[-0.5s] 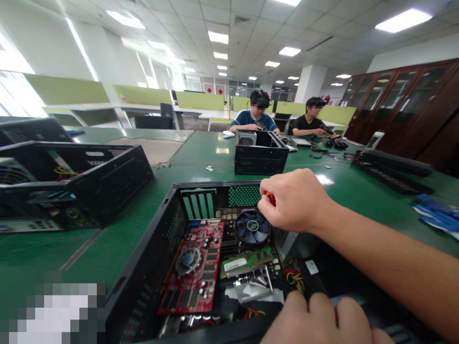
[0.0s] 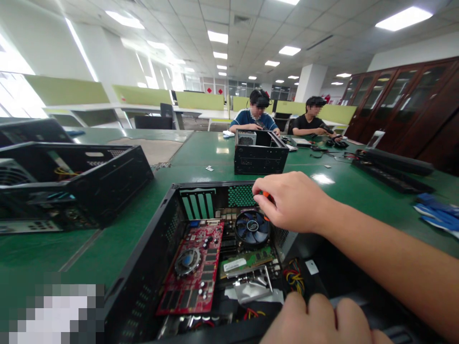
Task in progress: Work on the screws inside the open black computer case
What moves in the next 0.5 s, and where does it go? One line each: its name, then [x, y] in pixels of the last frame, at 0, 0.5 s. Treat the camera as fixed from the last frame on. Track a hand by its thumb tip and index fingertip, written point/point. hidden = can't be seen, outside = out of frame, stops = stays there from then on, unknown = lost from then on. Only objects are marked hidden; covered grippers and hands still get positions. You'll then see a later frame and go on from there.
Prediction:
orange-handled screwdriver: [266, 199] [278, 194]
right hand: [258, 198]/[256, 200] [271, 185]/[263, 183]

